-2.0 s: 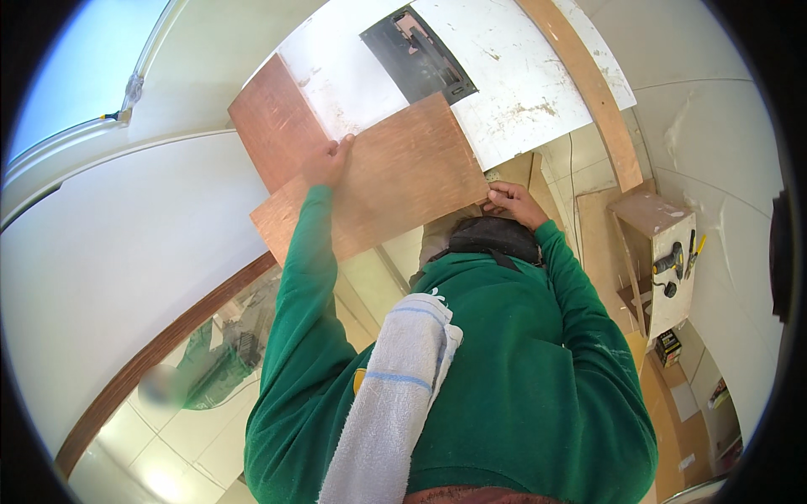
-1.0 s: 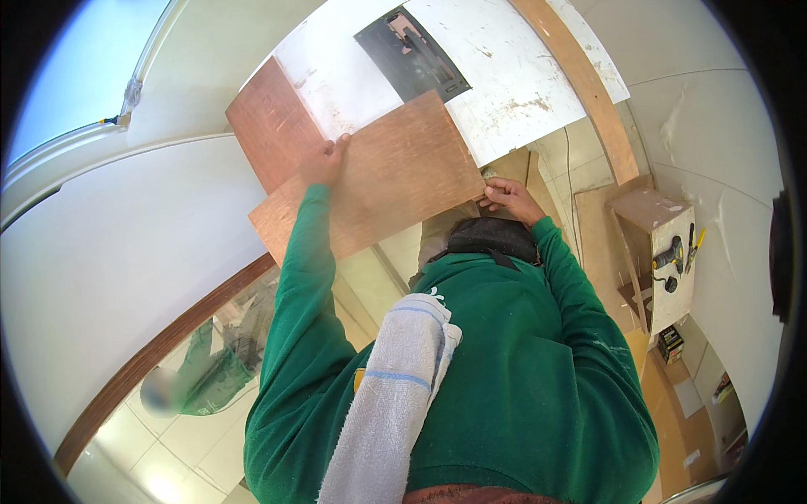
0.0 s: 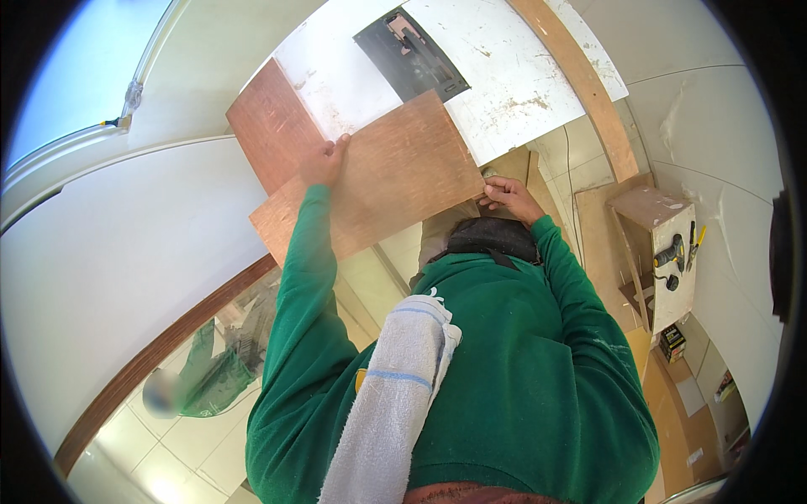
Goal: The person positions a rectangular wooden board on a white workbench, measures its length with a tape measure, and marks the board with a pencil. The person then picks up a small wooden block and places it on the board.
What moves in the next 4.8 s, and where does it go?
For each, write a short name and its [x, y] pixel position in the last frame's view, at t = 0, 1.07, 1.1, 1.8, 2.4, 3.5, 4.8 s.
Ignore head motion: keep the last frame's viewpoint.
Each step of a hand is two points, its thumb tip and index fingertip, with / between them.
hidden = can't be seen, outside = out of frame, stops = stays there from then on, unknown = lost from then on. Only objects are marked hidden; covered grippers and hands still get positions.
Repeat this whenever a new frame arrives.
rectangular plywood panel: [372, 178] [372, 181] [372, 182] [368, 174] [364, 122] [385, 102] [391, 135]
rectangular plywood panel: [275, 129] [275, 129] [275, 129] [275, 129] [275, 129] [319, 155] [320, 180]
left hand: [347, 136]/[333, 160] [345, 140]/[332, 163] [345, 139]/[332, 161] [333, 133]/[328, 150] [294, 99]/[305, 107] [298, 193]/[297, 189] [286, 195]/[293, 191]
right hand: [485, 187]/[477, 184] [484, 191]/[476, 188] [484, 190]/[476, 187] [480, 182]/[475, 174] [402, 134]/[409, 119] [423, 82]/[427, 65] [418, 116]/[435, 103]

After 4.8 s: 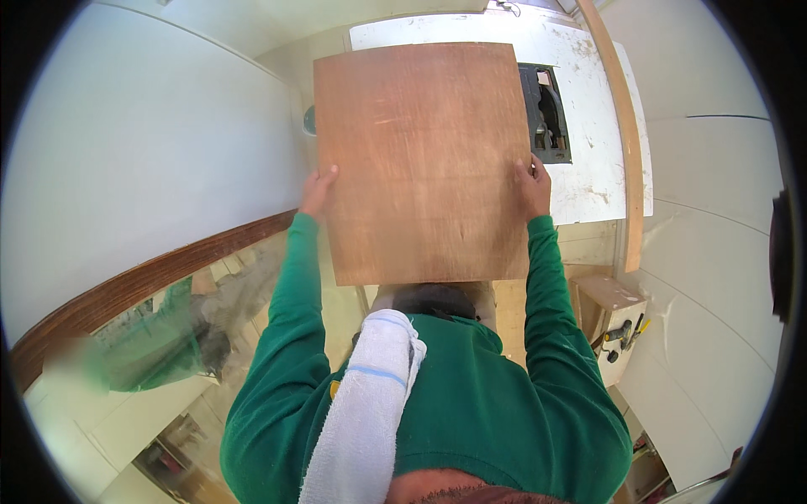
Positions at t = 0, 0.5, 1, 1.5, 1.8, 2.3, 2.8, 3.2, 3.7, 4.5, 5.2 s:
rectangular plywood panel: [475, 160] [485, 142] [535, 37] [541, 91] [552, 123] [549, 122] [478, 127] [474, 128] [473, 161] [481, 171] [476, 144]
rectangular plywood panel: [371, 165] [367, 150] outside [370, 94] [373, 121] [360, 130] [377, 136] [369, 137] [367, 164] [369, 157] [371, 147]
left hand: [331, 163]/[332, 162] [314, 100]/[319, 101] [262, 4]/outside [345, 124]/[363, 105] [335, 154]/[329, 132] [312, 156]/[314, 155] [327, 164]/[325, 162] [324, 167]/[320, 164] [331, 191]/[310, 178] [349, 235]/[328, 208] [330, 206]/[311, 184]
right hand: [516, 159]/[525, 154] [534, 117]/[530, 115] [605, 7]/outside [587, 88]/[579, 85] [581, 138]/[597, 137] [591, 144]/[593, 134] [529, 137]/[531, 119] [523, 141]/[527, 123] [526, 143]/[528, 123] [428, 235]/[435, 233] [436, 235]/[444, 235]

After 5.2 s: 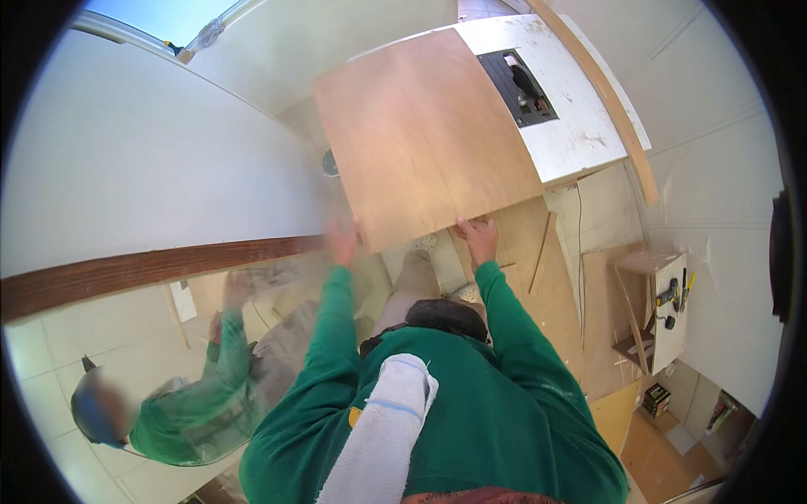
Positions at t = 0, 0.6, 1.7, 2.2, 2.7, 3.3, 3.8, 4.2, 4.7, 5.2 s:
rectangular plywood panel: [473, 126] [469, 119] [451, 140] [455, 131] [457, 130] [464, 130] [465, 150] [471, 128] stops
left hand: [357, 212]/[337, 196] [388, 60]/[383, 54] [378, 52]/[374, 50] [379, 52]/[374, 50] [378, 53]/[374, 52] [337, 159]/[326, 152] [356, 160]/[326, 143] [387, 210]/[376, 185] [464, 250]/[464, 246] [490, 285]/[498, 280]
right hand: [461, 218]/[469, 220] [460, 242]/[467, 243] [447, 238]/[457, 236] [443, 237]/[458, 236] [442, 234]/[454, 234] [511, 144]/[522, 129] [514, 145]/[522, 126] [553, 229]/[561, 223] [475, 365]/[476, 363] [516, 308]/[520, 302]

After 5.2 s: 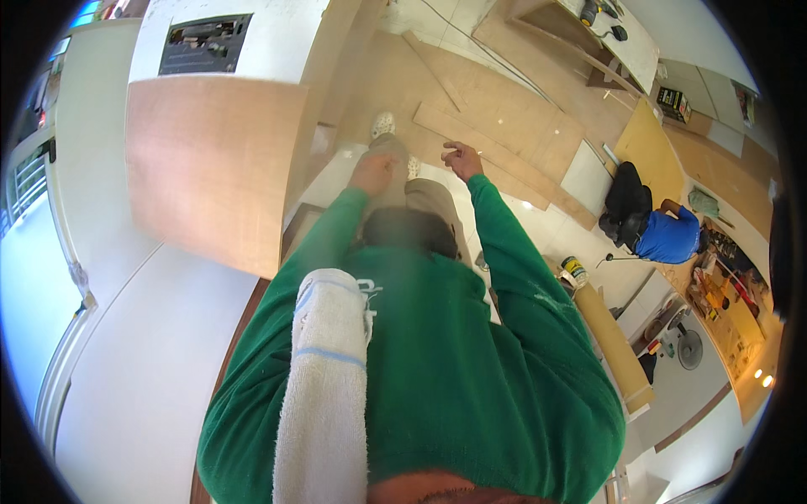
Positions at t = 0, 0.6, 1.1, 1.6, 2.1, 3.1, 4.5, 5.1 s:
narrow plywood strip: [434, 71] [434, 71] [430, 66] [524, 86] [598, 99] [618, 104] [592, 61] [611, 74]
left hand: [391, 174]/[395, 161] [409, 178]/[405, 174] [398, 180]/[396, 177] [449, 119]/[454, 124] [561, 48]/[590, 77] [592, 40]/[610, 68] [586, 28]/[604, 50] [608, 33]/[622, 68]
right hand: [443, 156]/[443, 145] [453, 125]/[460, 111] [448, 115]/[454, 101] [531, 127]/[507, 121] [650, 160]/[626, 131] [684, 179]/[650, 140] [670, 146]/[646, 145] [688, 159]/[670, 135]

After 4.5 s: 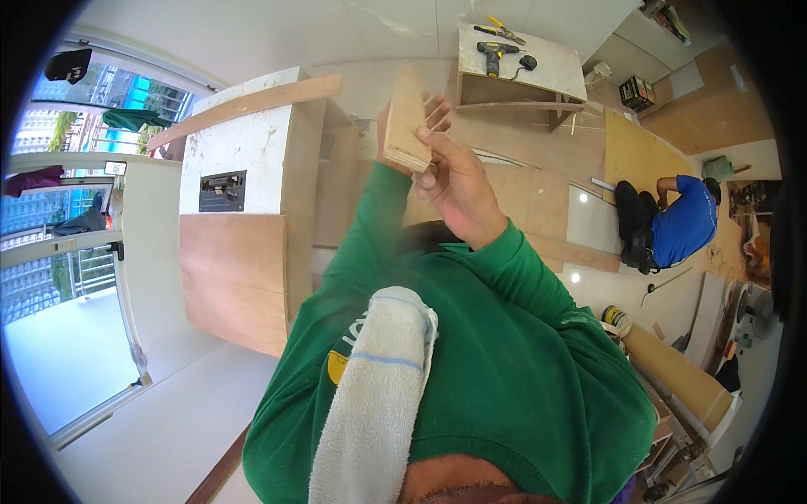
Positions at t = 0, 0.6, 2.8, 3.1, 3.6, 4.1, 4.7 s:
narrow plywood strip: [406, 116] [422, 114] [281, 293] [269, 294] [257, 288] [194, 259] [281, 315]
left hand: [397, 96]/[425, 98] [404, 87]/[434, 101] [282, 356]/[281, 362] [266, 359]/[265, 363] [263, 365]/[261, 364] [256, 243]/[256, 237] [328, 274]/[325, 276]
right hand: [429, 127]/[421, 144] [470, 118]/[438, 118] [280, 201]/[283, 194] [267, 204]/[265, 198] [244, 201]/[234, 198] [194, 283]/[168, 281] [285, 285]/[273, 302]

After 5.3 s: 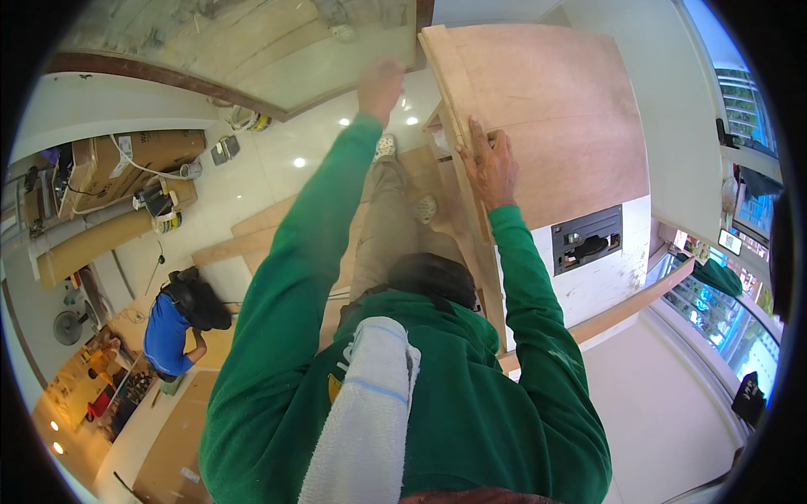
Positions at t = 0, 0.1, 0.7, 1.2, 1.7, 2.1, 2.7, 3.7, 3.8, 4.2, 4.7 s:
narrow plywood strip: [460, 98] [458, 98] [457, 92] [476, 173] [476, 169] [461, 127] [468, 139] [472, 149] [471, 145] stops
left hand: [401, 69]/[400, 60] [409, 40]/[402, 31] [420, 28]/[417, 27] [419, 18]/[420, 23] [417, 19]/[415, 21] [414, 23]/[411, 21] [448, 44]/[476, 81] [440, 37]/[462, 109] [439, 38]/[463, 109] [443, 40]/[460, 111] [445, 44]/[458, 110]
right hand: [461, 147]/[473, 119] [461, 148]/[473, 119] [469, 150]/[480, 122] [501, 245]/[511, 225] [494, 241]/[500, 229] [491, 239]/[496, 229] [493, 253]/[502, 240] [492, 255]/[501, 249] [494, 255]/[503, 250] [493, 262]/[502, 253] [491, 264]/[501, 254]

